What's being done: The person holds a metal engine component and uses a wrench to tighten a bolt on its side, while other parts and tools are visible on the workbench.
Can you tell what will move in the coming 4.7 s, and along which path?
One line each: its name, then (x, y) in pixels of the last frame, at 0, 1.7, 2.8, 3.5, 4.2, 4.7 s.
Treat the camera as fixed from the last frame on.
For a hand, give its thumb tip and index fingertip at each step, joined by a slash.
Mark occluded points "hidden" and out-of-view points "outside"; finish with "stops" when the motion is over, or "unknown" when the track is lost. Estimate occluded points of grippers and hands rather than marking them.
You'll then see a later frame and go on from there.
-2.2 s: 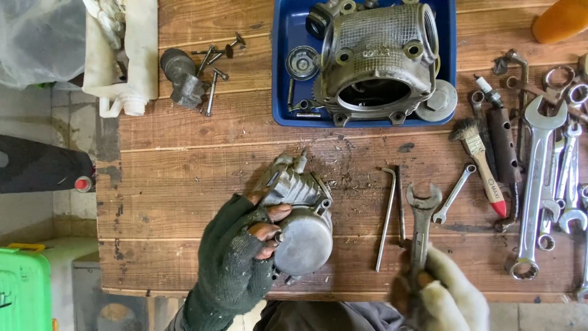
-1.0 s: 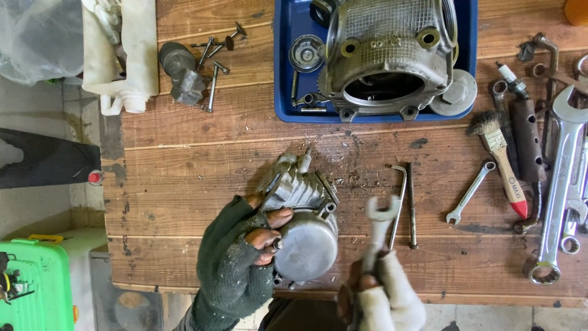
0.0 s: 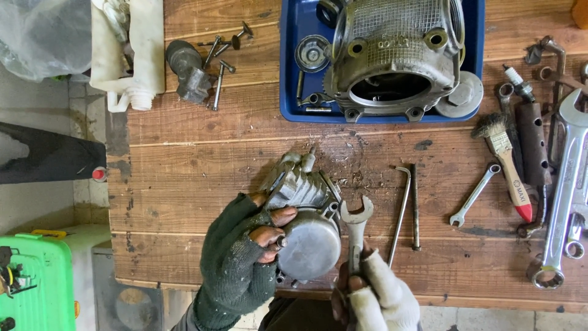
metal engine component with round cover: (304, 222) (293, 195) (289, 207) (289, 207) (279, 216) (281, 212)
steel combination wrench: (355, 257) (345, 235) (376, 166) stops
short steel bolt: (281, 242) hidden hidden (350, 179) (325, 182) (323, 179)
left hand: (268, 243)/(273, 216) (283, 234)/(283, 237) (320, 261)/(327, 266) (303, 171)/(305, 147) (308, 167)/(336, 145) (308, 171)/(340, 144)
right hand: (356, 278)/(362, 245) (354, 261)/(361, 228) (358, 283)/(361, 246) (367, 195)/(369, 182) (337, 180)/(347, 172) (337, 177)/(345, 171)

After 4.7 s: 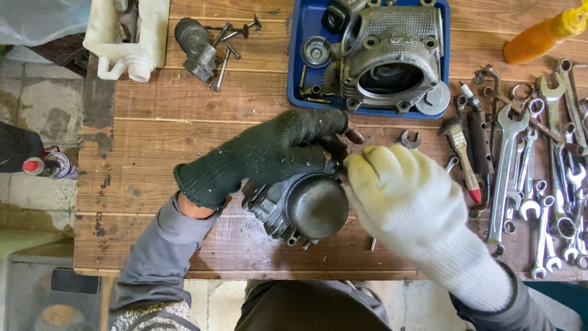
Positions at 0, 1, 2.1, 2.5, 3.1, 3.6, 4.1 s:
metal engine component with round cover: (300, 200) (299, 197) (301, 196) (303, 196) (308, 171) stops
short steel bolt: (340, 171) (338, 172) hidden hidden (357, 143) stops
short steel bolt: (233, 51) (233, 51) (233, 51) (233, 51) hidden hidden (312, 245)
left hand: (336, 160)/(358, 141) (330, 158)/(361, 137) (333, 156)/(361, 137) (336, 147)/(359, 133) (212, 64)/(227, 70) (252, 43)/(246, 42) (307, 247)/(310, 235)
right hand: (352, 170)/(360, 164) (349, 176)/(357, 161) (347, 175)/(358, 161) (348, 175)/(358, 160) (373, 190)/(375, 167) (412, 207)/(414, 191) (345, 259)/(352, 237)

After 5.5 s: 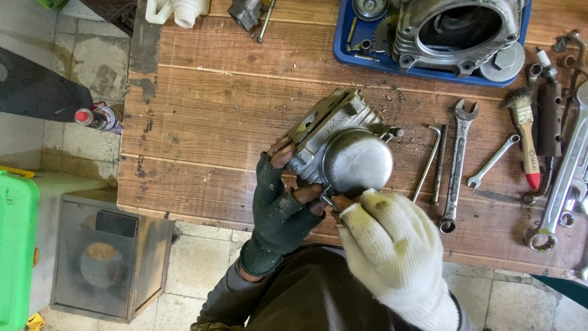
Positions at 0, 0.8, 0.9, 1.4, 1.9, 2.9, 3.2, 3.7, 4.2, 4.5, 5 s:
left hand: (319, 202)/(319, 188) (318, 207)/(317, 188) (318, 201)/(315, 190) (321, 195)/(315, 189) (317, 203)/(317, 192) (318, 191)/(313, 191) (307, 195)/(273, 149) (310, 206)/(310, 185) (314, 200)/(312, 185) (311, 187)/(310, 185) (314, 185)/(313, 185)
right hand: (347, 213)/(349, 212) (320, 208)/(330, 189) (321, 204)/(326, 193) (323, 190)/(330, 197) (331, 196)/(332, 192) (320, 191)/(325, 199) (317, 199)/(327, 197) (313, 192)/(319, 192) (314, 194)/(330, 198) (315, 188)/(321, 198) (317, 193)/(320, 198)

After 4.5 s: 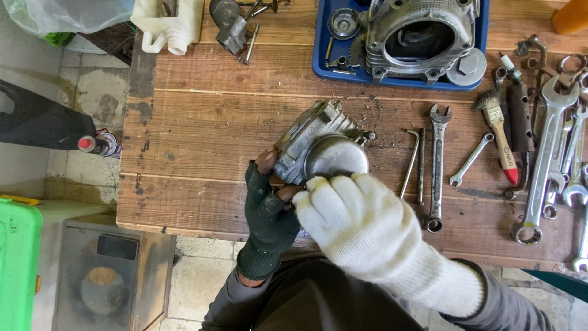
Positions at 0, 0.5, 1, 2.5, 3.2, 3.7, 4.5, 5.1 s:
left hand: (302, 195)/(301, 193) (305, 192)/(304, 193) (305, 193)/(302, 192) (298, 188)/(293, 182) (289, 186)/(277, 156) (291, 187)/(277, 159) (306, 189)/(304, 191) (290, 186)/(280, 160)
right hand: (301, 192)/(308, 201) (303, 197)/(306, 201) (313, 197)/(306, 199) (315, 186)/(312, 195) (311, 186)/(319, 193) (317, 185)/(324, 195) (317, 196)/(314, 200) (303, 198)/(309, 199)

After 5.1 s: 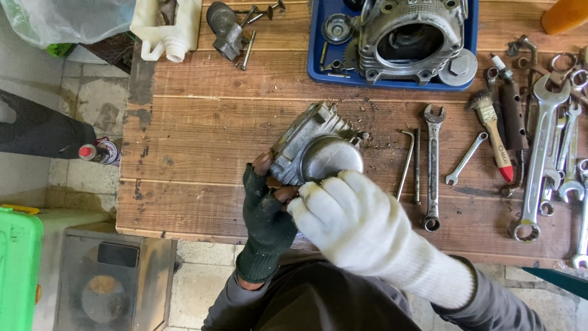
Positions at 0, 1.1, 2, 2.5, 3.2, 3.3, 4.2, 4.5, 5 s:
left hand: (283, 190)/(273, 165) (315, 201)/(303, 192) (297, 193)/(284, 172) (300, 192)/(286, 171) (302, 195)/(286, 174) (301, 195)/(286, 175) (302, 192)/(286, 172) (297, 193)/(283, 174) (300, 192)/(291, 177)
right hand: (292, 201)/(298, 202) (372, 143)/(368, 126) (358, 134)/(369, 129) (353, 137)/(365, 127) (362, 123)/(360, 121) (354, 132)/(360, 128) (358, 129)/(360, 126) (362, 128)/(356, 123) (357, 130)/(355, 124)

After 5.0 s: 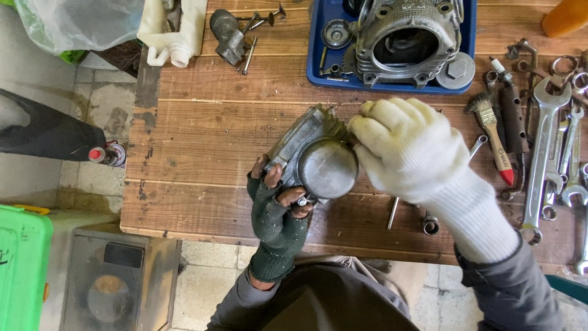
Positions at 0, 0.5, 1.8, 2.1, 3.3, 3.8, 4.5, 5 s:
metal engine component with round cover: (315, 155) (305, 147) (305, 147) (305, 147) (305, 147) (305, 147) (305, 147) (315, 155)
left hand: (301, 194)/(292, 179) (292, 225)/(290, 203) unknown
right hand: (356, 132)/(353, 125) (353, 127)/(364, 128) (325, 126)/(345, 132) (326, 120)/(343, 124) (350, 128)/(368, 133) (380, 113)/(371, 95) (377, 113)/(376, 120) (377, 129)/(375, 129)

